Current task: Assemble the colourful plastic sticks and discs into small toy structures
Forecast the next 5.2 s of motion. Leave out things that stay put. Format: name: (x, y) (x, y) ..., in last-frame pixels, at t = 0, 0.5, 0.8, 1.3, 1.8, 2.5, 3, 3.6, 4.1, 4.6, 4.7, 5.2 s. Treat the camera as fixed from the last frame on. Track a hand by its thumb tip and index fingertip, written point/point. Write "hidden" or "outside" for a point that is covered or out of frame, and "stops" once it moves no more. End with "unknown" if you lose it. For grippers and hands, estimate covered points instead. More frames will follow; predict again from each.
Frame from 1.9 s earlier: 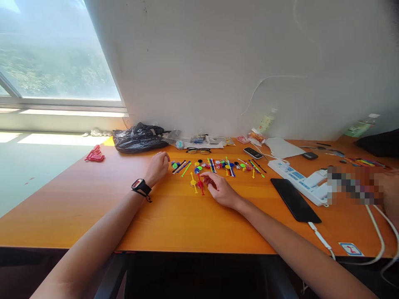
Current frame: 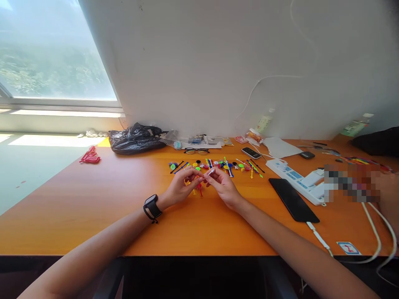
white plastic disc: hidden (194, 176) (196, 174) (196, 173) (197, 179) (198, 180) (198, 180) (191, 171) (195, 172) (196, 172) (196, 172) (203, 176)
white plastic stick: (209, 172) (212, 170) (207, 171) (206, 169) (199, 181) (200, 180) (198, 183) (192, 172) (195, 172) (195, 174) (196, 174) (203, 175)
left hand: (203, 178)/(202, 178) (202, 178)/(200, 174) (203, 180)/(203, 172) (203, 183)/(203, 170) (204, 183)/(206, 177) (203, 182)/(208, 177) (199, 178)/(203, 175) (196, 170)/(196, 167) (195, 170)/(197, 167) (196, 171)/(197, 167) (196, 171)/(196, 167) (201, 179)/(200, 173)
right hand: (205, 175)/(207, 179) (211, 170)/(209, 176) (209, 172)/(209, 177) (209, 173)/(207, 179) (203, 183)/(202, 183) (205, 181)/(205, 181) (207, 178)/(206, 178) (211, 183)/(219, 198) (206, 186)/(201, 175) (203, 188)/(197, 172) (203, 187)/(197, 172) (202, 181)/(201, 174)

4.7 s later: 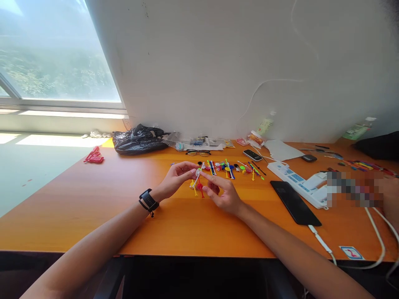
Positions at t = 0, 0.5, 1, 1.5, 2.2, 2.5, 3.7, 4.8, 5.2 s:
white plastic disc: (198, 173) (205, 177) (207, 183) (205, 185) stops
white plastic stick: (198, 175) (205, 177) (209, 184) (207, 187) (202, 185) stops
black plastic stick: (181, 167) (181, 167) (181, 167) (181, 167) (181, 167) (181, 167) (181, 167) (182, 164) (182, 158)
left hand: (198, 172)/(198, 168) (203, 180)/(202, 174) (179, 164)/(180, 160) (183, 169)/(183, 165) (182, 172)/(183, 165) (177, 175)/(179, 170) (169, 162)/(171, 158) (178, 166)/(176, 162) (175, 165)/(176, 163)
right hand: (205, 188)/(199, 173) (204, 182)/(203, 175) (207, 185)/(204, 182) (204, 191)/(198, 179) (205, 185)/(202, 176) (209, 180)/(207, 177) (212, 179)/(206, 178) (208, 183)/(203, 184) (208, 183)/(203, 186)

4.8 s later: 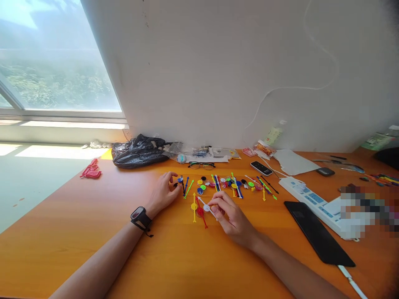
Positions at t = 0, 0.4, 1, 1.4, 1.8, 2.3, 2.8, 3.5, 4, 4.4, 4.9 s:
green plastic stick: (189, 189) (189, 189) (189, 189) (189, 189) (189, 189) (189, 189) (189, 189) (189, 182) (189, 181) (198, 179) (219, 189)
left hand: (179, 183)/(178, 178) (177, 182)/(178, 179) (181, 185)/(180, 184) (183, 185)/(184, 179) (180, 183)/(179, 180) (188, 189)/(189, 187) (189, 190)/(189, 195) (186, 186)/(186, 189) (189, 183)/(187, 186) (199, 181)/(196, 181) (205, 199)/(206, 193)
right hand: (214, 208)/(208, 209) (214, 208)/(208, 211) (213, 209)/(207, 213) (212, 210)/(208, 214) (212, 210)/(207, 214) (212, 211)/(209, 215) (212, 208)/(208, 207) (208, 213)/(202, 209) (207, 215)/(200, 212) (214, 197)/(209, 190) (217, 187)/(215, 192)

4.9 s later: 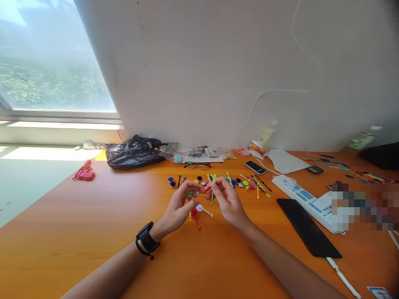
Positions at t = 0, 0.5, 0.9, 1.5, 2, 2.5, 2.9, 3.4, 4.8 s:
green plastic disc: (189, 194) (194, 190) (198, 186) (194, 189) (195, 190) (195, 195) (196, 195) (198, 194) (199, 191)
green plastic stick: (213, 188) (206, 187) (201, 187) (197, 192) (198, 192) (192, 200) (192, 202) (194, 201) (199, 194)
left hand: (200, 197)/(201, 191) (192, 186)/(194, 197) (195, 189)/(198, 188) (202, 196)/(200, 185) (203, 200)/(203, 187) (202, 198)/(204, 192) (201, 198)/(203, 193) (203, 200)/(203, 194) (198, 192)/(199, 189)

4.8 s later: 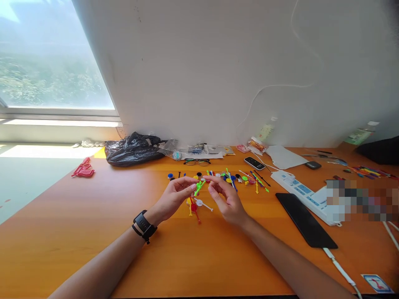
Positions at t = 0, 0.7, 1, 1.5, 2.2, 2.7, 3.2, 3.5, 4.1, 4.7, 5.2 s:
white plastic stick: (203, 204) (203, 204) (203, 204) (203, 204) (203, 204) (203, 204) (203, 204) (200, 204) (200, 202) (196, 199) (199, 200)
green plastic disc: (199, 185) (189, 176) (184, 172) (181, 175) (184, 187) (183, 197) (182, 199) (182, 199) (179, 205) (183, 205) (183, 202)
green plastic stick: (199, 188) (190, 178) (185, 172) (180, 176) (187, 186) (187, 198) (181, 200) (181, 201) (178, 206) (181, 207) (182, 203)
left hand: (198, 186)/(199, 184) (187, 176)/(189, 171) (180, 172)/(183, 168) (183, 175)/(180, 171) (186, 188)/(178, 186) (186, 198)/(184, 194) (188, 203)/(183, 202) (187, 205)/(181, 200) (188, 209)/(178, 203) (191, 205)/(181, 202) (190, 203)/(185, 201)
right hand: (209, 188)/(204, 180) (214, 187)/(214, 211) (214, 187)/(213, 211) (209, 190)/(211, 212) (208, 191)/(210, 213) (194, 213)/(196, 198) (196, 209)/(195, 205) (196, 207)/(196, 205) (195, 208)/(197, 211) (197, 206)/(194, 205) (203, 202)/(196, 201)

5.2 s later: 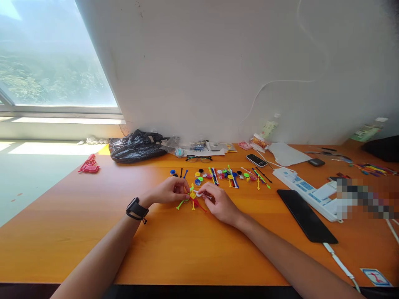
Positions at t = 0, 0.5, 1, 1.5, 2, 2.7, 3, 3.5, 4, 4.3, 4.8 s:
white plastic stick: (201, 195) (201, 194) (200, 192) (200, 192) (200, 192) (200, 193) (195, 195) (193, 198) stops
green plastic disc: (186, 197) (185, 198) (185, 198) (185, 198) (185, 198) (185, 198) (181, 200) (177, 202) stops
green plastic stick: (185, 199) (184, 199) (184, 199) (184, 199) (184, 199) (184, 199) (180, 201) (175, 202) stops
blue plastic disc: (173, 172) (173, 172) (173, 172) (170, 175) (162, 175) hidden hidden hidden hidden (187, 186) (188, 179)
blue plastic stick: (185, 174) (185, 174) (185, 174) (185, 174) (185, 174) (185, 175) (189, 179) (186, 176) (195, 179) (207, 186) (209, 180)
yellow stick with disc: (193, 196) (193, 196) (193, 196) (193, 196) (193, 196) (193, 196) (189, 198) (185, 201) stops
left hand: (192, 198)/(188, 196) (183, 174)/(180, 177) (172, 171)/(171, 170) (169, 178)/(176, 176) (168, 173)/(168, 169) (186, 179)/(184, 183) (184, 178)/(184, 184) (183, 177)/(183, 181) (195, 179)/(194, 182) (202, 188)/(201, 192) (187, 178)/(195, 173)
right hand: (205, 197)/(198, 196) (203, 194)/(199, 193) (200, 196)/(199, 192) (201, 195)/(199, 195) (201, 195)/(199, 195) (199, 197)/(196, 191) (194, 205)/(191, 196) (194, 206)/(189, 199) (202, 190)/(198, 184) (204, 189)/(201, 188) (208, 184)/(205, 184)

